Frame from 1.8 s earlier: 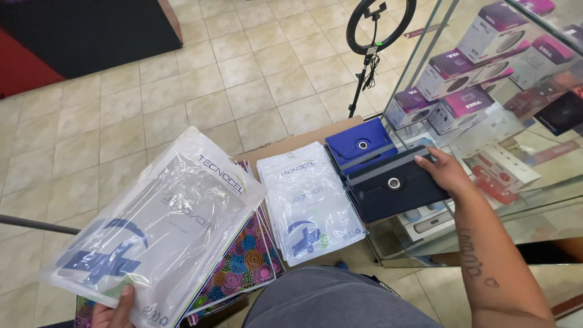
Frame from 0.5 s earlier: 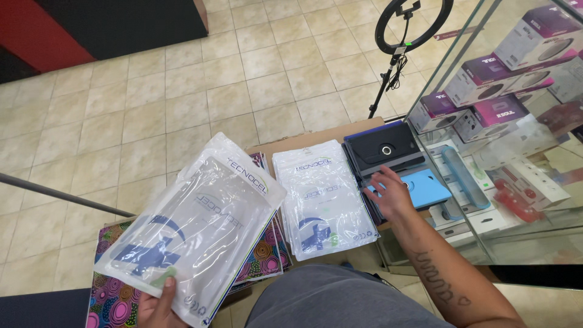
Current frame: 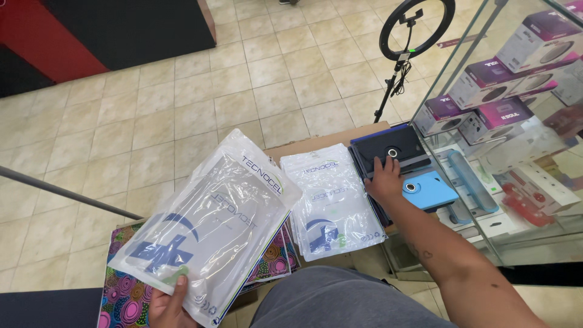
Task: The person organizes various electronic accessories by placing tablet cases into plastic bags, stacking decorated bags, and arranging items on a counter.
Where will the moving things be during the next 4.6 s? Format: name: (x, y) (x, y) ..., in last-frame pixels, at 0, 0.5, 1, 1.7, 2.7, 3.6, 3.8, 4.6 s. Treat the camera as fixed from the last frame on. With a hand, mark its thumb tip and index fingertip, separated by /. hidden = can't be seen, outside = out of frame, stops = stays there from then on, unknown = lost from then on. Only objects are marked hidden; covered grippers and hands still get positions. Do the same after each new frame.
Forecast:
clear Tecnocel plastic bags: (210, 226) (198, 236) (246, 210) (280, 224) (277, 272) (275, 284) (275, 287) (261, 292)
left hand: (184, 277)/(173, 267) (177, 286)/(169, 277) (237, 269)/(228, 254) (236, 316)/(235, 324) (231, 311)/(236, 304) (212, 294)/(221, 279) (214, 292)/(223, 283) (219, 314)/(220, 303)
right hand: (366, 180)/(377, 158) (366, 176)/(368, 161) (278, 252)/(266, 248) (353, 252)/(351, 261) (331, 261)/(314, 255) (323, 247)/(318, 248) (322, 248)/(319, 251) (296, 254)/(298, 253)

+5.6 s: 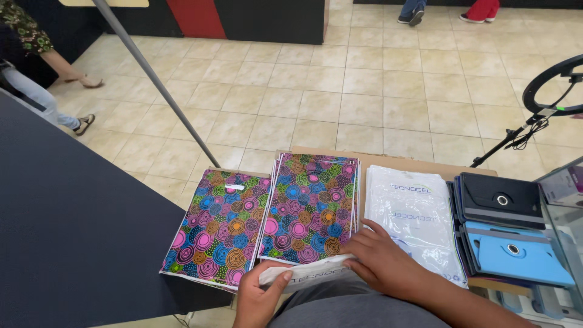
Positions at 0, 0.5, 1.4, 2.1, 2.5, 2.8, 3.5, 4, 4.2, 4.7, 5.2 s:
clear Tecnocel plastic bags: (312, 275) (289, 271) (335, 248) (389, 201) (401, 229) (398, 230) (402, 227) (399, 226) (397, 228) (398, 228) (403, 228)
left hand: (291, 273)/(291, 271) (277, 265)/(277, 264) (286, 265)/(288, 255) (365, 221)/(363, 216) (385, 250)/(363, 222) (380, 253)/(375, 232) (400, 282)/(382, 235) (392, 281)/(390, 246) (401, 284)/(389, 248) (396, 278)/(390, 249) (394, 277)/(388, 243)
right hand: (341, 270)/(339, 257) (295, 267)/(296, 258) (360, 226)/(367, 219) (451, 249)/(450, 240) (449, 278)/(450, 260) (436, 282)/(442, 266) (419, 293)/(443, 264) (422, 286)/(436, 261) (420, 287)/(438, 262) (418, 288)/(435, 263) (436, 296)/(445, 269)

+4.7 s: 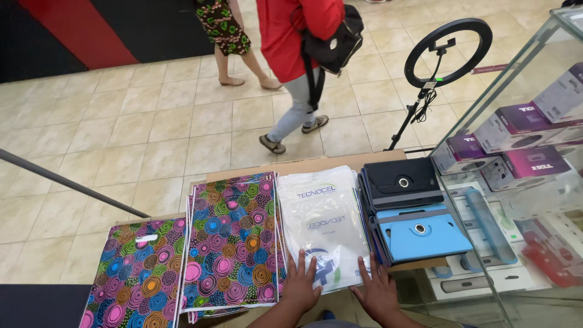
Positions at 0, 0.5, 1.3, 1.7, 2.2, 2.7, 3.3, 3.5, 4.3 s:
left hand: (323, 287)/(314, 257) (319, 288)/(310, 253) (318, 274)/(310, 254) (323, 265)/(317, 241) (353, 222)/(335, 192) (352, 219)/(335, 194) (353, 218)/(334, 193) (354, 218)/(334, 193) (337, 228)/(354, 212)
right hand: (350, 287)/(361, 257) (363, 293)/(367, 263) (321, 271)/(324, 240) (321, 267)/(325, 238) (321, 268)/(326, 236) (322, 267)/(326, 237) (324, 271)/(325, 237) (325, 271)/(326, 237) (322, 260)/(326, 236)

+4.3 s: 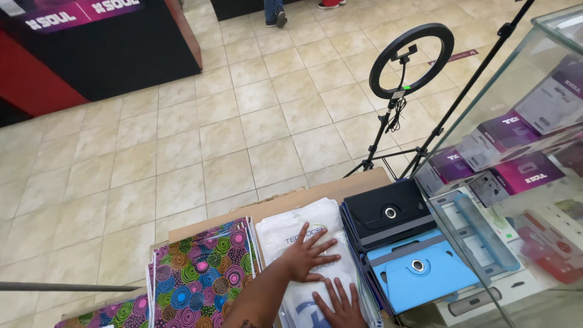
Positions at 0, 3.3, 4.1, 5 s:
colorful circle-patterned bag: (108, 319) (160, 327) (228, 304) (269, 302)
left hand: (325, 280)/(340, 256) outside outside outside
right hand: (314, 318)/(314, 292) outside outside outside/(337, 312)

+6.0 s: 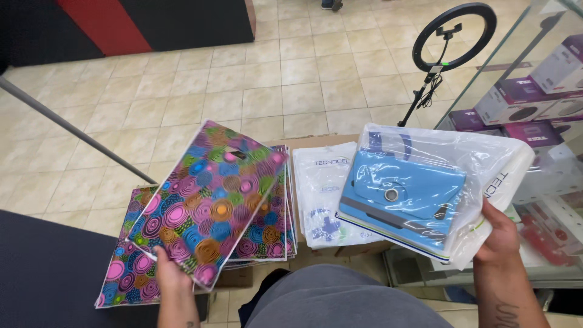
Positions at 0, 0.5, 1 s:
colorful circle-patterned bag: (210, 200) (245, 204) (241, 204)
light blue tablet case in clear bag: (419, 194) (403, 212) (397, 216)
left hand: (159, 246)/(174, 241) (222, 247)/(236, 244) (242, 248)/(234, 259)
right hand: (481, 199)/(464, 185) (461, 210)/(445, 198) (451, 215)/(436, 202)

